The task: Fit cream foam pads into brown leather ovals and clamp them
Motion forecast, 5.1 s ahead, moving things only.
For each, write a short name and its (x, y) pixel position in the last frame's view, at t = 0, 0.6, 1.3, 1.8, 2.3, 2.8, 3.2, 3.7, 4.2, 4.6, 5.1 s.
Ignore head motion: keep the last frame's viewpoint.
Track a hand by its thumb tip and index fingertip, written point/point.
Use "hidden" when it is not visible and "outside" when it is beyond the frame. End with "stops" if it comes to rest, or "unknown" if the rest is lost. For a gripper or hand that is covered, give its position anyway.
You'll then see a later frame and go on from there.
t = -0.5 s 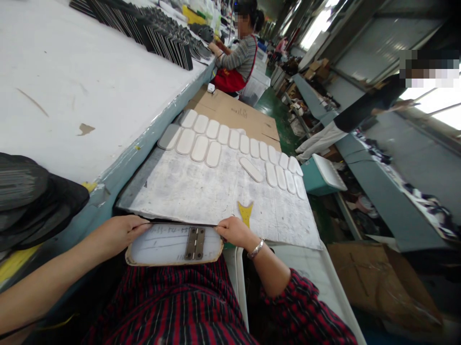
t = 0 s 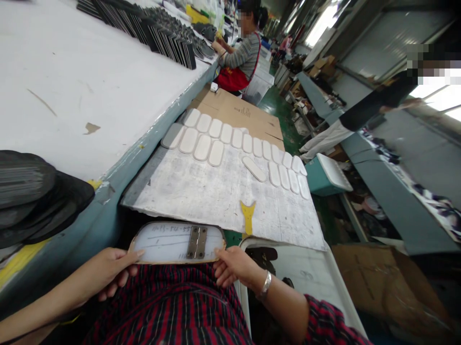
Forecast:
hinged oval template with brown leather cover: (177, 243) (179, 242) (183, 244) (177, 244) (179, 243) (177, 234) (181, 234) (184, 248) (181, 249) (180, 250) (180, 243)
right hand: (216, 249)/(215, 269) (223, 244)/(227, 251) (224, 244)/(226, 253) (228, 248)/(224, 251) (227, 249)/(225, 255) (230, 253)/(226, 254) (231, 250)/(226, 252) (230, 249)/(227, 250) (228, 249)/(227, 251) stops

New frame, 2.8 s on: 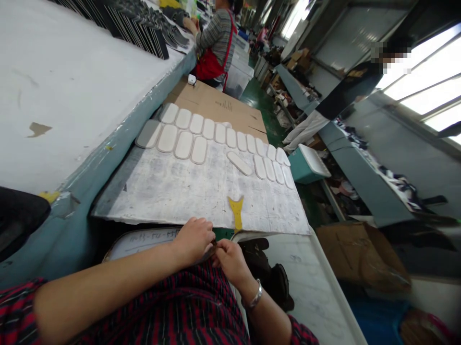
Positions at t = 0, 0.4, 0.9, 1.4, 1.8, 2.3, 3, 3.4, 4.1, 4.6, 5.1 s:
hinged oval template with brown leather cover: (158, 242) (163, 241) (168, 256) (165, 258) (164, 259) (164, 251) (166, 252) (167, 250) (169, 248) (163, 250) (162, 250)
left hand: (213, 243)/(210, 244) (212, 239)/(210, 241) (211, 241)/(212, 244) (210, 243)/(214, 246) (208, 240)/(214, 244) (197, 220)/(210, 217) (107, 261)/(103, 274) (104, 260)/(95, 272) (115, 249)/(90, 260) (125, 246)/(98, 257) (124, 238)/(114, 251)
right hand: (218, 253)/(214, 255) (219, 250)/(215, 252) (219, 250)/(215, 250) (216, 249)/(215, 251) (216, 250)/(214, 252) (215, 248)/(215, 250) (211, 243)/(215, 255) (213, 243)/(217, 255) (215, 241)/(218, 254) (215, 241)/(216, 252) (211, 238)/(213, 246)

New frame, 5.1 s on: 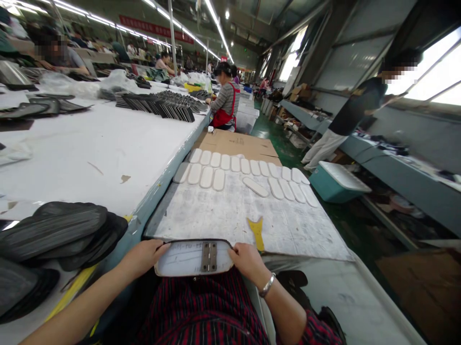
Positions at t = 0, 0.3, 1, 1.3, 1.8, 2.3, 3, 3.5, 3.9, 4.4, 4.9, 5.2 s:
left hand: (169, 245)/(161, 256) (162, 254)/(154, 268) (164, 254)/(154, 268) (166, 255)/(156, 269) (169, 257)/(161, 259) (175, 242)/(178, 245) (184, 277)/(194, 275) (186, 271)/(193, 270) (189, 270)/(191, 275) (185, 271)/(188, 275) (157, 262)/(145, 274) (167, 262)/(156, 276)
right hand: (232, 249)/(234, 258) (232, 251)/(235, 261) (233, 246)/(236, 257) (234, 245)/(237, 256) (226, 249)/(234, 253) (221, 238)/(223, 245) (213, 277)/(207, 274) (211, 270)/(211, 274) (210, 271)/(213, 273) (208, 272)/(211, 273) (230, 255)/(236, 257) (231, 255)/(236, 267)

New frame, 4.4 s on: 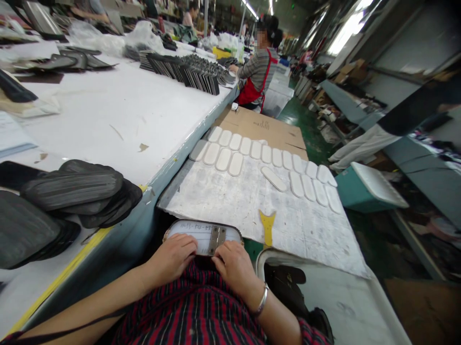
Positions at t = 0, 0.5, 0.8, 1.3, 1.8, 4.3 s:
left hand: (193, 252)/(194, 256) (166, 237)/(154, 246) (176, 240)/(165, 250) (174, 243)/(165, 248) (178, 248)/(164, 256) (173, 234)/(168, 232)
right hand: (215, 258)/(218, 259) (240, 247)/(246, 249) (240, 245)/(243, 258) (241, 247)/(246, 259) (236, 247)/(243, 261) (246, 247)/(245, 249)

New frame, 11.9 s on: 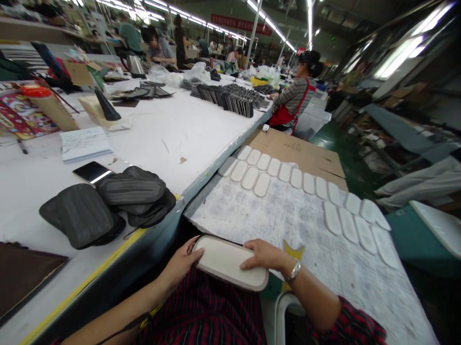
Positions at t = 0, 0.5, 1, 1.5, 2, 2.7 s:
hinged oval template with brown leather cover: (228, 268) (226, 271) (226, 269) (221, 263) stops
left hand: (203, 247)/(201, 236) (203, 252)/(200, 236) (202, 251)/(197, 233) (224, 282)/(240, 265) (225, 298)/(249, 278) (229, 308)/(249, 283)
right hand: (243, 271)/(244, 262) (242, 274)/(245, 264) (241, 273)/(243, 263) (241, 273)/(246, 263) (277, 259)/(277, 264) (272, 272)/(270, 281)

